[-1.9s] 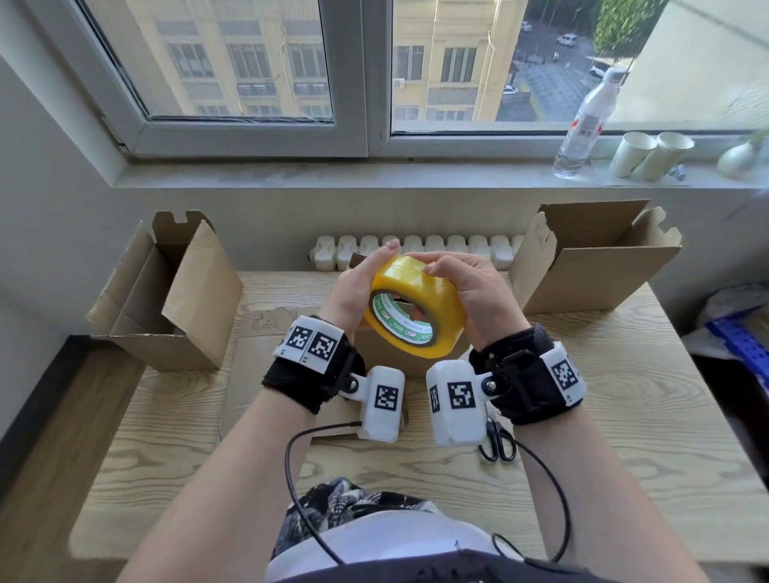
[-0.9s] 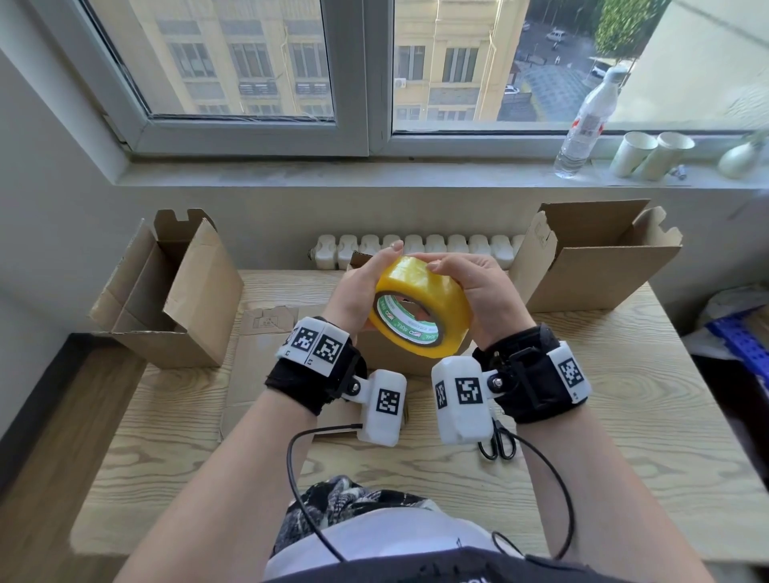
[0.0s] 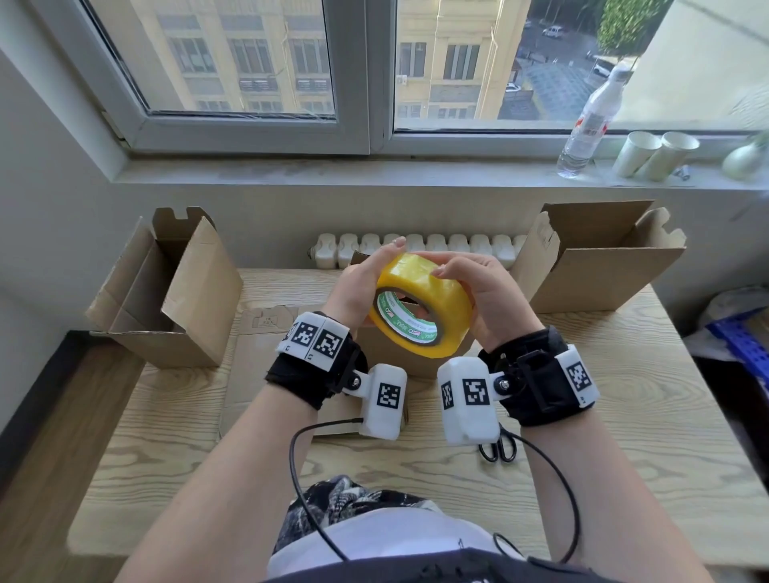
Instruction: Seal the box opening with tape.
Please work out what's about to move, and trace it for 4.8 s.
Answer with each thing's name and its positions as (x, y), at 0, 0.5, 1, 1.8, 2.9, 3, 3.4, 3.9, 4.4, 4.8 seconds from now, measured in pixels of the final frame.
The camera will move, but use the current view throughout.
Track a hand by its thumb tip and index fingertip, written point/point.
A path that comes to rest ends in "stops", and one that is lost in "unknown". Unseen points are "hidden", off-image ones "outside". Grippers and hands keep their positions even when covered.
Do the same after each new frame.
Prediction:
yellow tape roll: (421, 305) (419, 311) (418, 313) (420, 312) (419, 313) (420, 314) (421, 316) (449, 312) (480, 317) (482, 321)
left hand: (408, 242)/(409, 271) (409, 248)/(412, 277) (405, 250)/(408, 278) (411, 245)/(410, 275) (400, 250)/(409, 277) (403, 251)/(411, 278) (408, 254)/(414, 286) (443, 272)/(406, 287) (453, 281)/(443, 286) (459, 288)/(447, 297)
right hand: (433, 271)/(412, 262) (427, 278)/(410, 269) (428, 286)/(411, 270) (423, 278)/(412, 266) (419, 290)/(407, 270) (419, 292)/(408, 269) (414, 289)/(410, 273) (454, 246)/(426, 272) (473, 244)/(472, 269) (473, 254)/(471, 278)

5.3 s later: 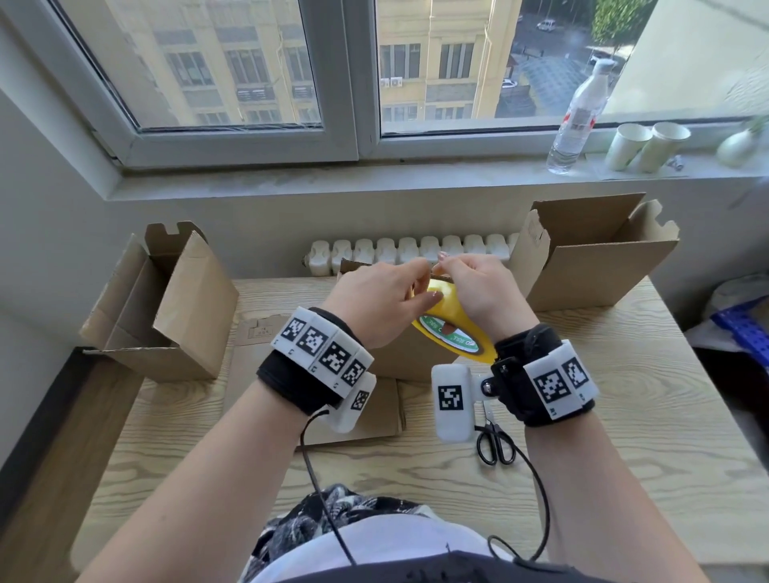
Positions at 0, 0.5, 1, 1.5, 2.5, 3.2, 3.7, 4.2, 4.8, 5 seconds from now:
yellow tape roll: (453, 321) (462, 317) (453, 320) (460, 323) (446, 330) (448, 327) (439, 333) (442, 325) (440, 337) (434, 330)
left hand: (436, 289)/(418, 295) (444, 273)/(424, 278) (434, 273)/(431, 270) (450, 273)/(446, 269) (443, 280)/(456, 267) (441, 279)/(449, 254) (434, 287)/(430, 275) (426, 268)/(413, 294) (435, 284)/(426, 282) (425, 273)/(408, 284)
right hand: (437, 251)/(442, 285) (455, 243)/(440, 272) (447, 280)/(435, 285) (463, 280)/(449, 283) (452, 245)/(430, 273) (450, 252)/(434, 274) (438, 260)/(424, 294) (439, 252)/(425, 278) (437, 257)/(430, 299) (442, 257)/(421, 282)

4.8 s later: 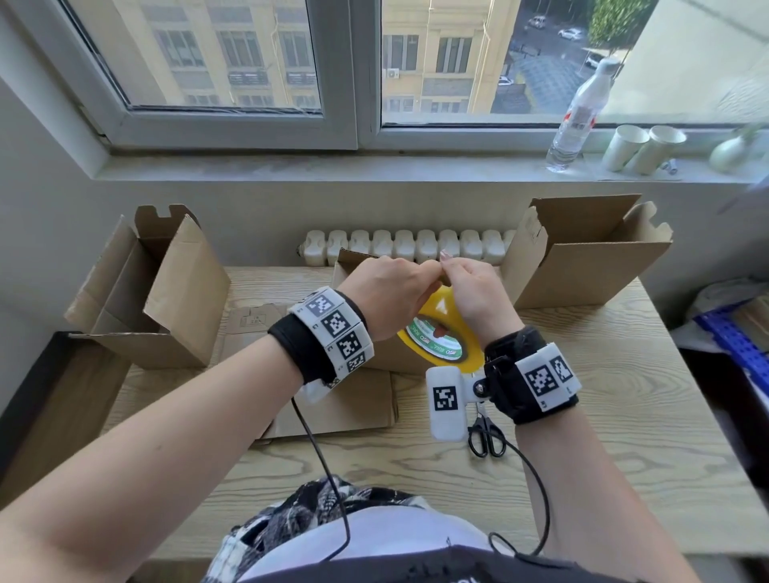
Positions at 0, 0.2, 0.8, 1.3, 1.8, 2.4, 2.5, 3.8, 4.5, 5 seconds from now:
yellow tape roll: (441, 329) (435, 322) (430, 298) (430, 313) (464, 244) (497, 226) (509, 239) (554, 289) (526, 269) (536, 267)
left hand: (437, 276)/(427, 274) (428, 265)/(410, 275) (396, 233)/(380, 260) (395, 221)/(392, 248) (408, 215)/(399, 243) (432, 253)/(437, 266) (438, 253)/(440, 264) (443, 250)/(418, 272) (362, 239)/(355, 261) (391, 223)/(393, 253)
right hand: (440, 249)/(431, 291) (445, 249)/(422, 274) (453, 252)/(432, 246) (422, 296)/(426, 282) (425, 277)/(452, 212) (445, 271)/(489, 203) (442, 268)/(499, 206) (487, 286)/(526, 249) (495, 311)/(487, 252) (494, 294)/(519, 269)

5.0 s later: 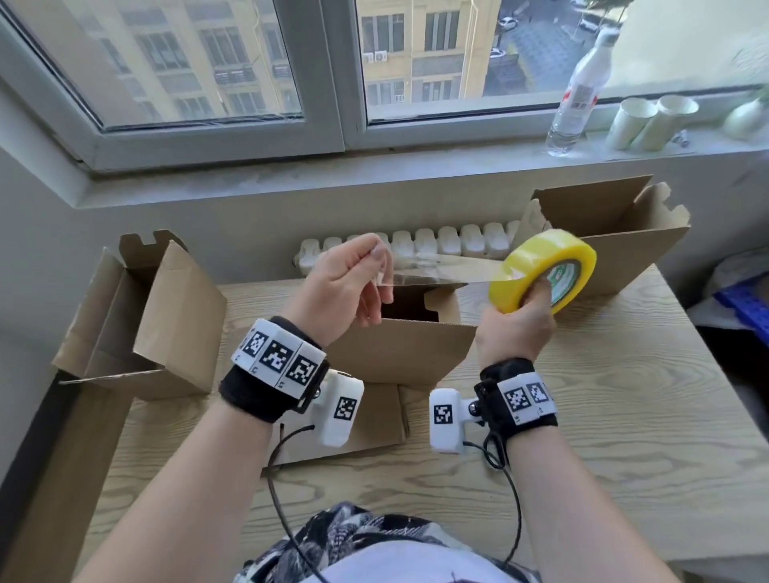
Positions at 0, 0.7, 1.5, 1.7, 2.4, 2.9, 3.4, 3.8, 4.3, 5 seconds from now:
yellow tape roll: (543, 273) (562, 286) (511, 301) (502, 306) (473, 299) (453, 298) (452, 297) (452, 297) (450, 297) (439, 294)
small cardboard box: (396, 333) (396, 333) (394, 330) (395, 329) (384, 327) (379, 327) (379, 327) (380, 328) (382, 331) (373, 328)
left hand: (379, 247)/(383, 280) (363, 272)/(384, 286) (353, 282)/(355, 296) (354, 270)/(358, 270) (337, 304)/(337, 314) (312, 298)/(325, 308) (310, 298)/(323, 313) (313, 305)/(325, 310) (327, 313)/(325, 318) (354, 309)/(320, 293)
right hand: (499, 305)/(524, 276) (497, 293)/(523, 288) (465, 317)/(476, 304) (459, 319)/(470, 303) (435, 315)/(449, 287) (436, 328)/(427, 309) (443, 330)/(428, 316) (442, 329)/(429, 317) (440, 331)/(426, 317) (421, 326)/(418, 313)

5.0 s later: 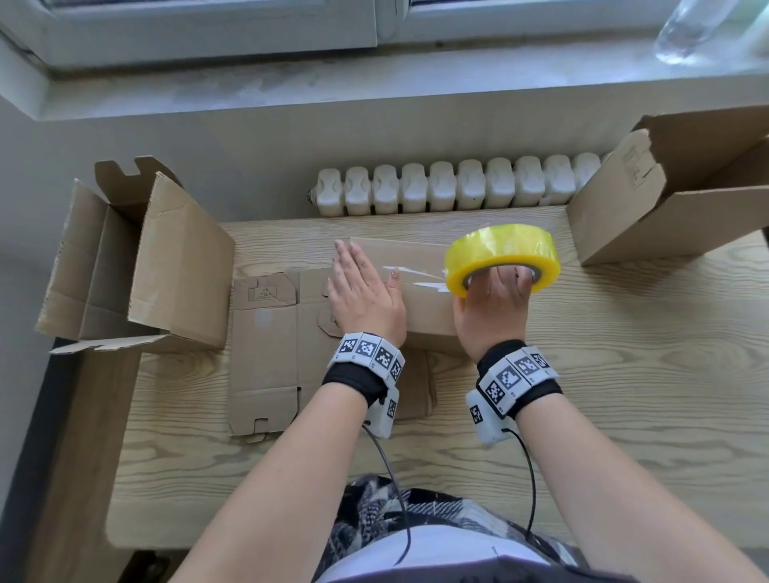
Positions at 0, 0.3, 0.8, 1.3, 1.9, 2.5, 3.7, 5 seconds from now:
yellow tape roll: (502, 260) (504, 258) (535, 268) (571, 287) (571, 302) (585, 316) (589, 322) (561, 321)
small cardboard box: (413, 295) (415, 294) (433, 299) stops
left hand: (391, 271)/(348, 248) (388, 269)/(348, 245) (390, 270)/(356, 241) (391, 272)/(361, 241) (392, 272)/(361, 241) (396, 273)/(366, 242) (375, 262)/(355, 239) (501, 289)/(450, 250)
right hand: (472, 296)/(474, 283) (441, 296)/(471, 277) (477, 281)/(502, 281) (514, 284)/(531, 302) (508, 295)/(554, 296) (516, 305)/(542, 320) (535, 306)/(547, 343) (516, 309)/(524, 340)

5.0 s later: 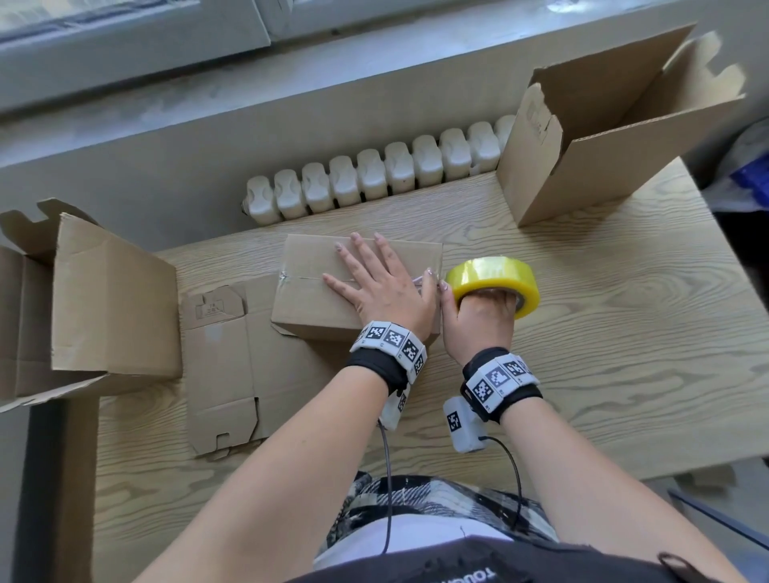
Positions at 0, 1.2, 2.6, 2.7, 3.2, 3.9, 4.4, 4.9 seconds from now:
yellow tape roll: (491, 286) (477, 302) (461, 159) (449, 152) (401, 230) (439, 248) (424, 234) (440, 224)
small cardboard box: (358, 288) (358, 288) (353, 297) (358, 291) (415, 266) (430, 286) (436, 283) (448, 276)
left hand: (427, 266)/(373, 238) (455, 264)/(395, 230) (464, 274)/(378, 215) (456, 268)/(370, 222) (439, 318)/(370, 290) (425, 328)/(399, 288) (431, 306)/(439, 274) (450, 292)/(447, 264)
right hand: (445, 283)/(463, 311) (454, 335)/(453, 314) (412, 238)/(431, 223) (409, 238)/(427, 218) (393, 301)/(397, 279) (426, 312)/(429, 288) (460, 304)/(459, 268) (505, 374)/(517, 386)

